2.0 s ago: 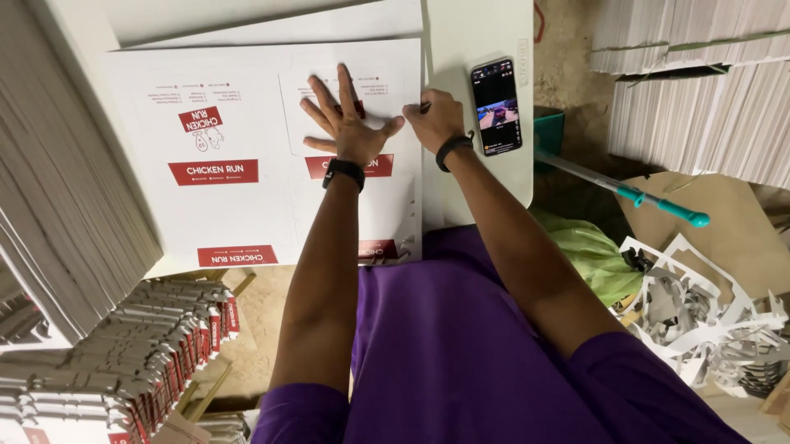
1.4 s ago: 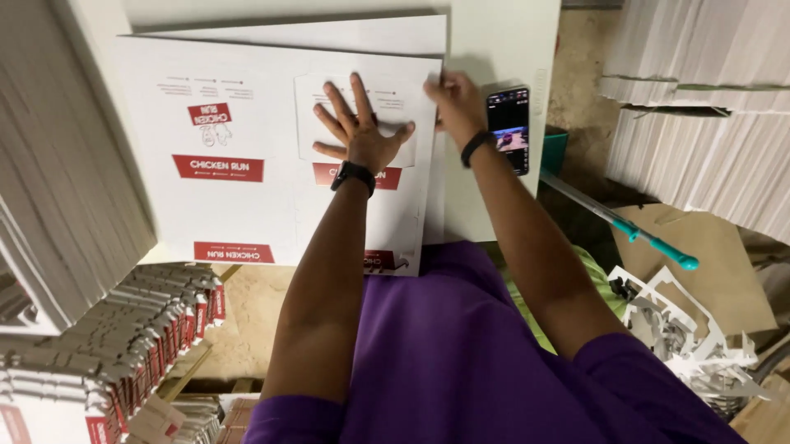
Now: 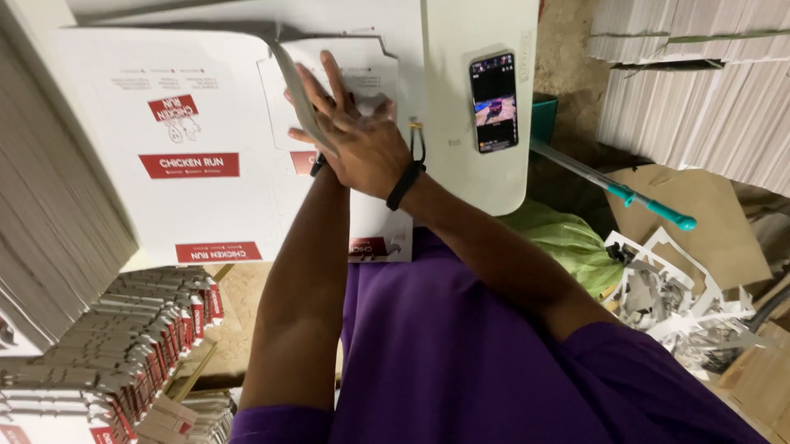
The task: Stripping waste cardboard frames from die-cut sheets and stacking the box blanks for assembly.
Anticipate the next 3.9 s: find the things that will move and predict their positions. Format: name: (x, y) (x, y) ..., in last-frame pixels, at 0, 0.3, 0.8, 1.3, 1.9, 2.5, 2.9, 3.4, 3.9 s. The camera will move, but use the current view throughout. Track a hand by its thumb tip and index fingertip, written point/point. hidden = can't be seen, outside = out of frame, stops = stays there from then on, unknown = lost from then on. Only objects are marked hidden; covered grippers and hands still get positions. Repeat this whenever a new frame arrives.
die-cut Chicken Run cardboard sheets with waste frame: (253, 148) (257, 151) (259, 161) (259, 154) (253, 157) (241, 155) (262, 147) (226, 155) (189, 184)
left hand: (380, 92)/(328, 62) (386, 110)/(324, 56) (400, 163)/(353, 91) (393, 161)/(356, 89) (378, 146)/(348, 93) (274, 70)/(260, 4) (273, 54)/(263, 26) (250, 135)/(239, 125) (196, 216)/(186, 230)
right hand: (328, 128)/(296, 90) (377, 92)/(378, 81) (403, 100)/(383, 128) (406, 96)/(405, 147) (369, 113)/(367, 106) (306, 158)/(323, 135) (362, 130)/(375, 125) (279, 155)/(299, 171) (289, 158)/(307, 177)

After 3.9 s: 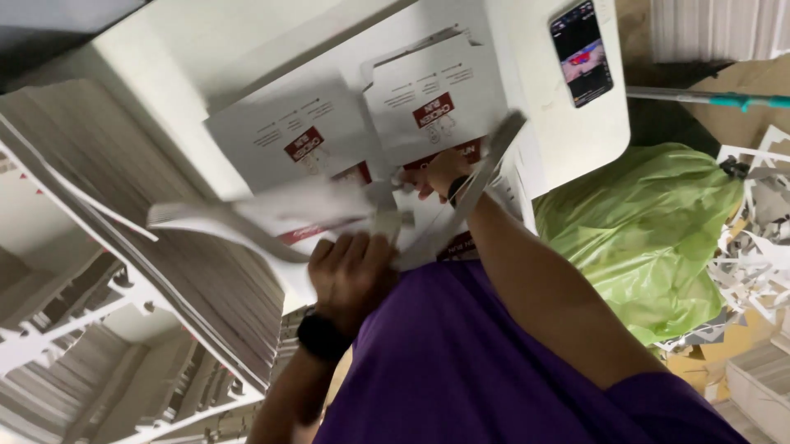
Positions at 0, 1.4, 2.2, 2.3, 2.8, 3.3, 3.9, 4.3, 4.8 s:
die-cut Chicken Run cardboard sheets with waste frame: (358, 222) (385, 197) (398, 205) (397, 209) (395, 194) (397, 194) (393, 198) (390, 197) (398, 202)
bunch of Chicken Run box blanks: (444, 154) (450, 166) (466, 188) (462, 181) (464, 189) (459, 201) (457, 178) (453, 177) (451, 155)
left hand: (399, 243)/(387, 259) (372, 245)/(357, 247) (408, 278)/(414, 281) (413, 279)/(424, 285) (414, 261)/(415, 264) (450, 253)/(443, 261) (445, 261)/(443, 268) (409, 261)/(421, 262) (442, 260)/(441, 269)
right hand: (406, 176)/(425, 188) (417, 241)/(434, 242) (437, 259)/(458, 254) (434, 257)/(453, 251) (438, 254)/(460, 252) (441, 275)/(476, 262) (432, 263)/(470, 254) (435, 262)/(470, 255) (442, 242)/(458, 219)

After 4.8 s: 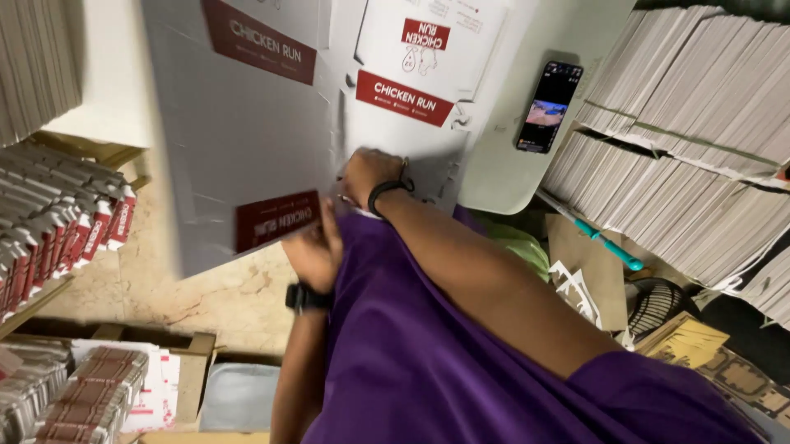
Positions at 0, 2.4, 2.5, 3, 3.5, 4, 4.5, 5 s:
die-cut Chicken Run cardboard sheets with waste frame: (333, 80) (435, 183) (435, 183) (435, 183) (400, 157) (427, 168) (439, 177) (443, 184)
right hand: (331, 183)/(360, 175) (480, 202)/(476, 205) (477, 202)/(473, 204) (435, 210)/(448, 206) (451, 226)/(465, 227) (462, 225)/(461, 224) (441, 216)/(453, 188) (451, 205)/(451, 190)

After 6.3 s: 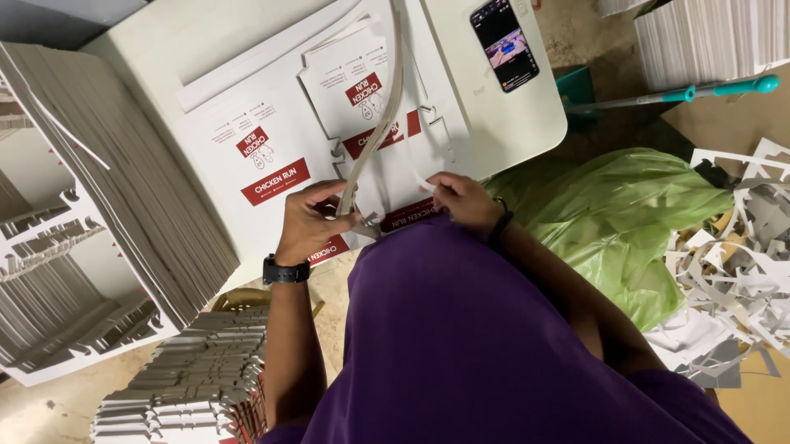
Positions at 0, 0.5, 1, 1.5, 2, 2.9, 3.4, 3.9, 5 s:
die-cut Chicken Run cardboard sheets with waste frame: (321, 154) (325, 154) (327, 155) (327, 156) (326, 158) (326, 160) (325, 148) (327, 139) (337, 134)
bunch of Chicken Run box blanks: (385, 134) (383, 135) (383, 136) (385, 135) (384, 137) (385, 139) (396, 121) (678, 59) hidden
left hand: (360, 218)/(351, 185) (395, 229)/(383, 189) (438, 210)/(435, 178) (389, 223)/(376, 193) (436, 217)/(423, 188) (415, 223)/(401, 190) (405, 205)/(378, 168) (453, 195)/(436, 162) unknown
right hand: (438, 187)/(426, 183) (450, 174)/(441, 167) (443, 168)/(436, 163) (450, 167)/(442, 169) (454, 179)/(447, 170) (447, 195)/(450, 197) (460, 158)/(468, 163) (736, 134)/(760, 154) (467, 264)/(442, 258)

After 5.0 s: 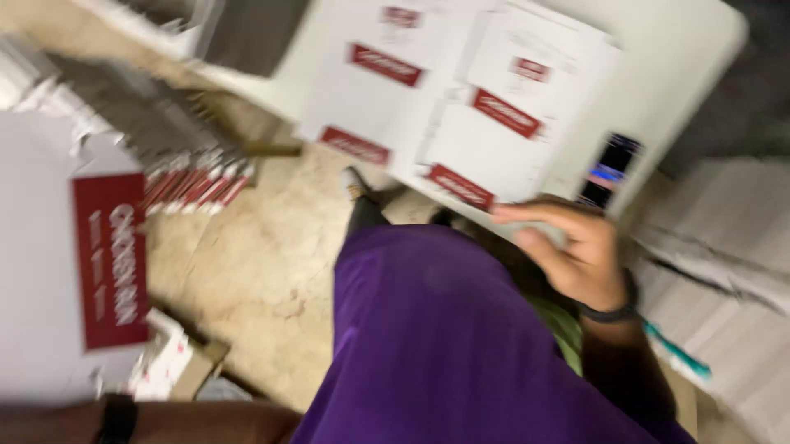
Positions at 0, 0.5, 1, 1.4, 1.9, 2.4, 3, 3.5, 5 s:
die-cut Chicken Run cardboard sheets with waste frame: (444, 89) (444, 89) (444, 89) (444, 89) (444, 89) (440, 86) (437, 87) (437, 81) (454, 69)
bunch of Chicken Run box blanks: hidden outside outside outside (12, 144) stops
right hand: (515, 241)/(495, 223) (326, 209)/(331, 197) (294, 211)/(301, 201) (337, 197)/(346, 191) (450, 142)/(457, 138) (452, 62)/(473, 62) (448, 30)/(467, 52) (441, 31)/(451, 45) outside/(448, 28)

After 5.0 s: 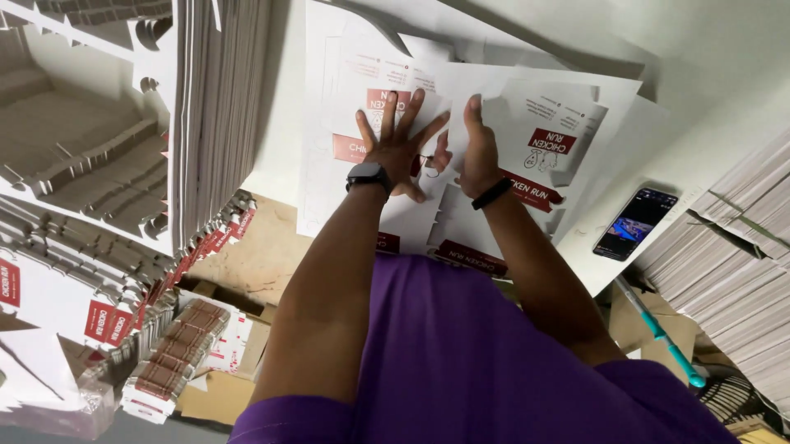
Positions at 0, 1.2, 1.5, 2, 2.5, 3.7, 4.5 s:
die-cut Chicken Run cardboard sheets with waste frame: (451, 166) (435, 172) (437, 177) (443, 186) (449, 194) (455, 198) (456, 194)
left hand: (423, 204)/(442, 114) (324, 89)/(276, 60) (323, 92)/(313, 79) (362, 107)/(345, 89) (362, 111)/(336, 98) (360, 116)/(365, 124) (348, 95)/(350, 143)
right hand: (480, 96)/(438, 142) (426, 141)/(424, 134) (455, 156)/(452, 142) (430, 131)/(433, 129) (351, 133)/(360, 154) (359, 153)/(361, 177) (352, 172)/(357, 187)

